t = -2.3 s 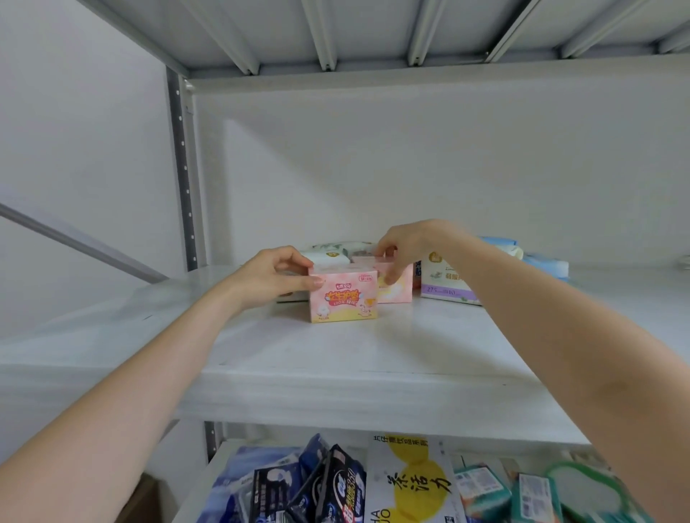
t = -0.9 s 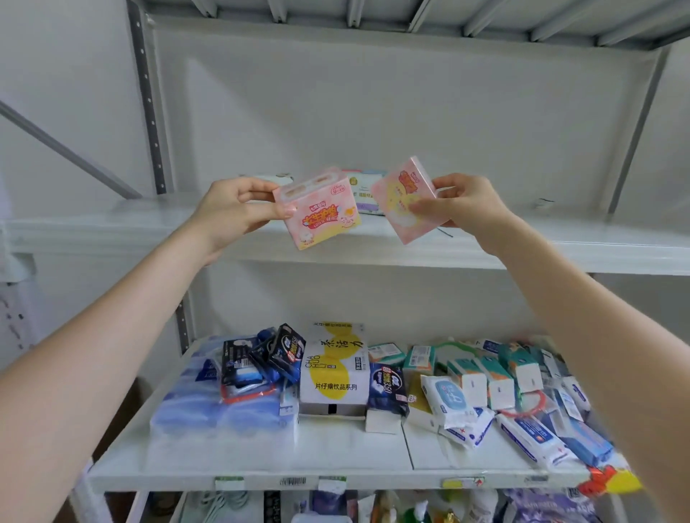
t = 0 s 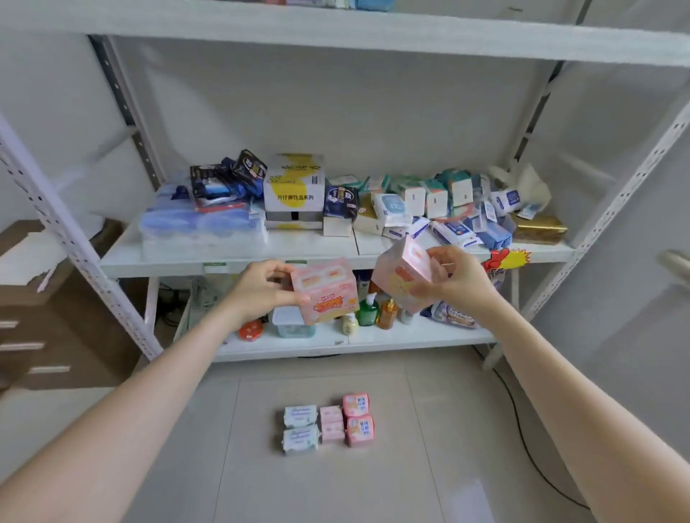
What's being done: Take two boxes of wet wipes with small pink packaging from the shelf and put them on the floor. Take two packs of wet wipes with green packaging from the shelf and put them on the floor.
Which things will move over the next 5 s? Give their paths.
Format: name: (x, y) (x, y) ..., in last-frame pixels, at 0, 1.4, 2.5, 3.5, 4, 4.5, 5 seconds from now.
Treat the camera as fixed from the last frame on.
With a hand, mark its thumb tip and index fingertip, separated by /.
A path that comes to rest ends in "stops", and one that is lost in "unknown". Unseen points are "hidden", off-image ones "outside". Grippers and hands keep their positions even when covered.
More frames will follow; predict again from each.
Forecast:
small pink wipes box: (325, 291) (332, 445) (333, 457) (333, 446) stops
small pink wipes box: (404, 274) (353, 460) (338, 471) (334, 463) stops
left hand: (311, 302)/(301, 277) (324, 461)/(321, 443) (322, 462)/(322, 456) (322, 457)/(323, 460) (310, 477)/(308, 460) (309, 425)/(304, 405) (306, 327)/(299, 303)
right hand: (408, 288)/(422, 257) (364, 485)/(364, 462) (340, 485)/(353, 459) (343, 478)/(351, 456) (350, 470)/(355, 448) (354, 411)/(359, 386) (356, 313)/(364, 287)

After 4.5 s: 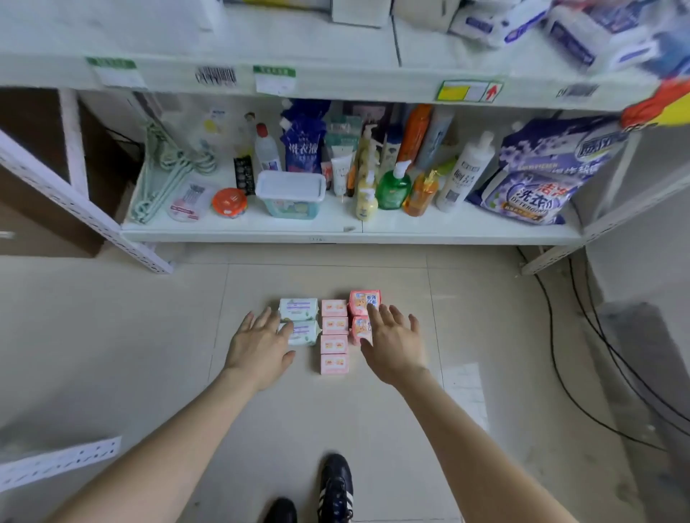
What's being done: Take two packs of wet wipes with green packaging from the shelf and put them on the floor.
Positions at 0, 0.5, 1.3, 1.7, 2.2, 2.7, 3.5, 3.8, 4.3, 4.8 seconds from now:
left hand: (295, 345)/(290, 314) (270, 195)/(258, 139) unknown
right hand: (363, 332)/(374, 297) (393, 169)/(418, 104) unknown

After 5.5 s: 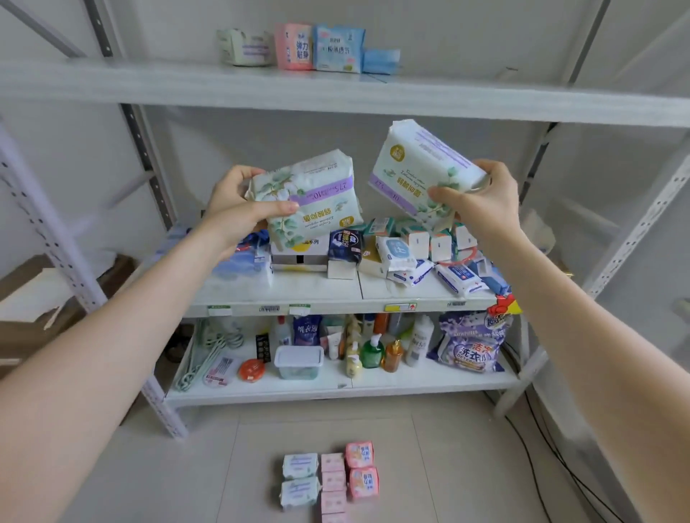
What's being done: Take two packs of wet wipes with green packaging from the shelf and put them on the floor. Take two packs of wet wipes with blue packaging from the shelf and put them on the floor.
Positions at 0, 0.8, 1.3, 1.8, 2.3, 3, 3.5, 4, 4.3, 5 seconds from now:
pale green wipes pack with purple stripe: (307, 198) (305, 482) (257, 503) outside outside outside outside stops
pale green wipes pack with purple stripe: (424, 176) (407, 454) (336, 507) outside outside outside outside stops
left hand: (296, 210)/(271, 182) (293, 493)/(270, 453) (250, 518)/(237, 484) outside/(262, 512) outside/(281, 521) outside outside/(287, 518) outside outside (270, 520)/(269, 499)
right hand: (429, 189)/(467, 167) (414, 468)/(434, 436) outside/(364, 495) outside outside outside outside outside outside (322, 515)/(333, 481)

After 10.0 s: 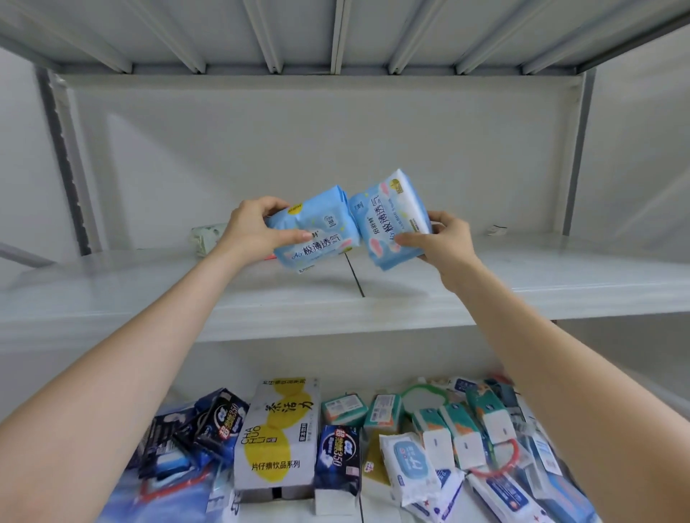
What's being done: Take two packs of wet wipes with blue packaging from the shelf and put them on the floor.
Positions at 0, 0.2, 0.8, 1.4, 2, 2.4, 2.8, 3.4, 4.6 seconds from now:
blue wipes pack: (315, 228) (324, 243) outside outside outside outside outside outside outside
blue wipes pack: (390, 219) (415, 232) (590, 497) outside outside outside outside outside outside
left hand: (310, 238)/(299, 214) (319, 251)/(307, 224) outside/(389, 494) outside outside outside outside outside outside
right hand: (394, 243)/(413, 221) (417, 257)/(438, 235) outside/(602, 465) outside outside outside outside outside outside

